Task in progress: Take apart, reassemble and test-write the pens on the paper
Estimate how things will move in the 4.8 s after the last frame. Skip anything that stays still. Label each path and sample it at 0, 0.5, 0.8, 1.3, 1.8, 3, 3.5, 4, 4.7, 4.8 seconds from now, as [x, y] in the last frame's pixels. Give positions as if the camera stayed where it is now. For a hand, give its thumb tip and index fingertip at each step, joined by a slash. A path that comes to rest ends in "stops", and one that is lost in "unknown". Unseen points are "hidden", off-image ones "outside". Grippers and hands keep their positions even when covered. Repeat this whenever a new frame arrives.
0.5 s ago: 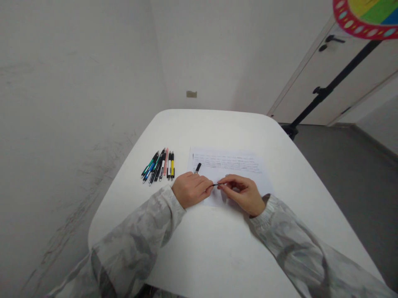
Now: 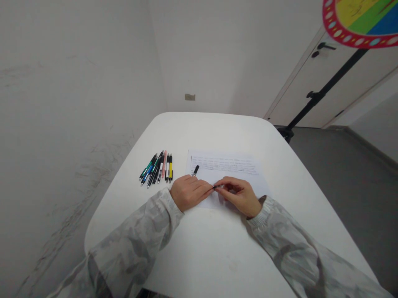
black pen barrel with white label: [195, 173] [193, 177] [201, 179] [204, 179] [208, 183] [206, 182] [206, 181] [207, 183] [210, 185] [210, 186]
thin black ink refill: [218, 187] [234, 170] [242, 170] [245, 170] [228, 178] hidden hidden hidden hidden hidden
left hand: [211, 190]/[210, 188] [197, 178]/[191, 178] [203, 180]/[199, 180] [204, 181]/[201, 180] [208, 184]/[205, 181] [206, 184]/[204, 182] [206, 184]/[204, 183] [207, 185]/[204, 183] [209, 188]/[207, 185] [210, 188]/[208, 185]
right hand: [216, 188]/[215, 186] [234, 170]/[235, 173] [242, 168]/[241, 172] [246, 168]/[245, 171] [231, 177]/[228, 178] [225, 180]/[224, 178] [226, 179]/[225, 178] [224, 182]/[223, 180] [224, 181]/[228, 189] [225, 180]/[228, 191]

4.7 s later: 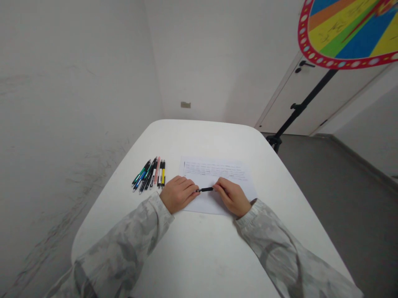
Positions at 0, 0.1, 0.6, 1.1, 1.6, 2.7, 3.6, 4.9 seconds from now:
black pen barrel with white label: [200, 190] [200, 191] [201, 191] [201, 192] [200, 192] [208, 184] [243, 167] [216, 163]
left hand: [199, 192]/[198, 190] [200, 193]/[198, 190] [200, 193]/[198, 191] [201, 194]/[199, 192] [201, 194]/[199, 191] [198, 190]/[196, 188] [205, 225]/[209, 203] [207, 220]/[210, 205]
right hand: [213, 186]/[217, 194] [214, 185]/[218, 195] [214, 188]/[219, 198] [214, 189]/[218, 196] [213, 190]/[221, 198] [215, 185]/[211, 183] [256, 151]/[247, 170] [226, 151]/[223, 166]

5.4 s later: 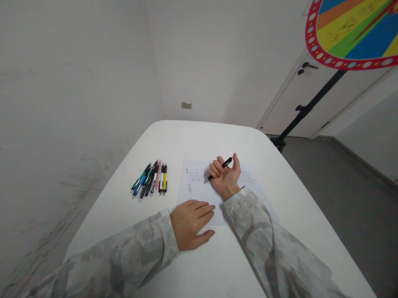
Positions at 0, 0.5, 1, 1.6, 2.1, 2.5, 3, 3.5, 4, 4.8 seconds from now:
black pen barrel with white label: [221, 168] [206, 172] [211, 178] [208, 179] [209, 179] [209, 180] [211, 179] [210, 179] [211, 179] [217, 174]
right hand: [232, 152]/[226, 168] [204, 163]/[197, 171] [200, 180]/[202, 182] [198, 181]/[201, 184] [199, 180]/[202, 184] [199, 180]/[202, 184] [200, 180]/[204, 183] [200, 179]/[204, 183] [201, 179]/[205, 183] [207, 171]/[208, 171]

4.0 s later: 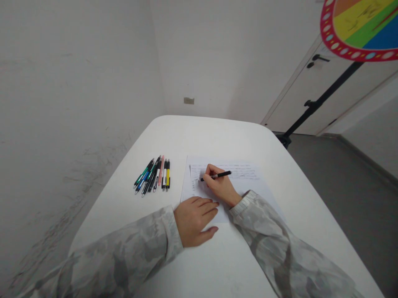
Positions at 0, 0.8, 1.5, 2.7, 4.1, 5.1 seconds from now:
black pen barrel with white label: [216, 176] [222, 171] [272, 177] [274, 184] [287, 191] [287, 191]
yellow and black pen barrel: [168, 175] [168, 175] [168, 175] [168, 175] [190, 172] [227, 194]
left hand: [217, 229]/[219, 213] [216, 227]/[219, 213] [213, 218]/[211, 213] [213, 215]/[206, 213] [188, 178]/[182, 179] [220, 196]/[214, 193]
right hand: [205, 176]/[209, 180] [212, 168]/[212, 168] [273, 186]/[265, 169] [270, 184]/[272, 176] [255, 186]/[251, 181] [242, 187]/[238, 191]

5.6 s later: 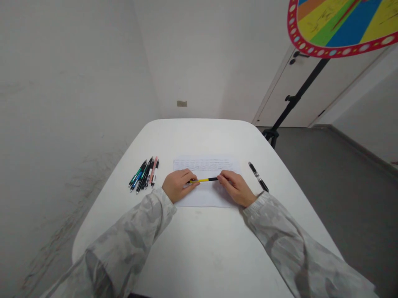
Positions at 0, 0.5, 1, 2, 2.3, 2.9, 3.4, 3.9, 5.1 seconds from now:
yellow and black pen barrel: [203, 180] [202, 179] [200, 178] [200, 178] [200, 178] [200, 179] [200, 178] [200, 178] [194, 185]
right hand: [218, 177]/[222, 185] [217, 178]/[217, 183] [219, 178]/[218, 184] [219, 180]/[216, 179] [218, 180]/[218, 183] [219, 179]/[217, 182] [218, 179]/[216, 178] [219, 180]/[215, 179] [212, 185]/[209, 182]

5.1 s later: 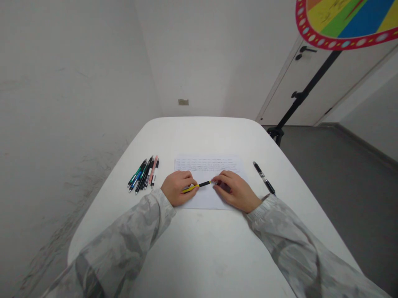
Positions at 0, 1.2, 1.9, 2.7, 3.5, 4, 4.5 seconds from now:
yellow and black pen barrel: [195, 187] [182, 190] [178, 193] stops
thin black ink refill: hidden [218, 175] [206, 180] [197, 188] stops
small metal pen spring: hidden hidden [218, 176] [208, 185] stops
left hand: [197, 187]/[197, 187] [184, 186]/[181, 188] [193, 187]/[191, 189] [196, 202]/[190, 208] [182, 182]/[180, 184] [174, 178]/[176, 178] [174, 178]/[175, 178]
right hand: [215, 186]/[212, 184] [233, 172]/[232, 177] [219, 175]/[220, 178] [209, 188]/[211, 192] [217, 183]/[216, 182] [230, 172]/[229, 172] [229, 173]/[227, 173]

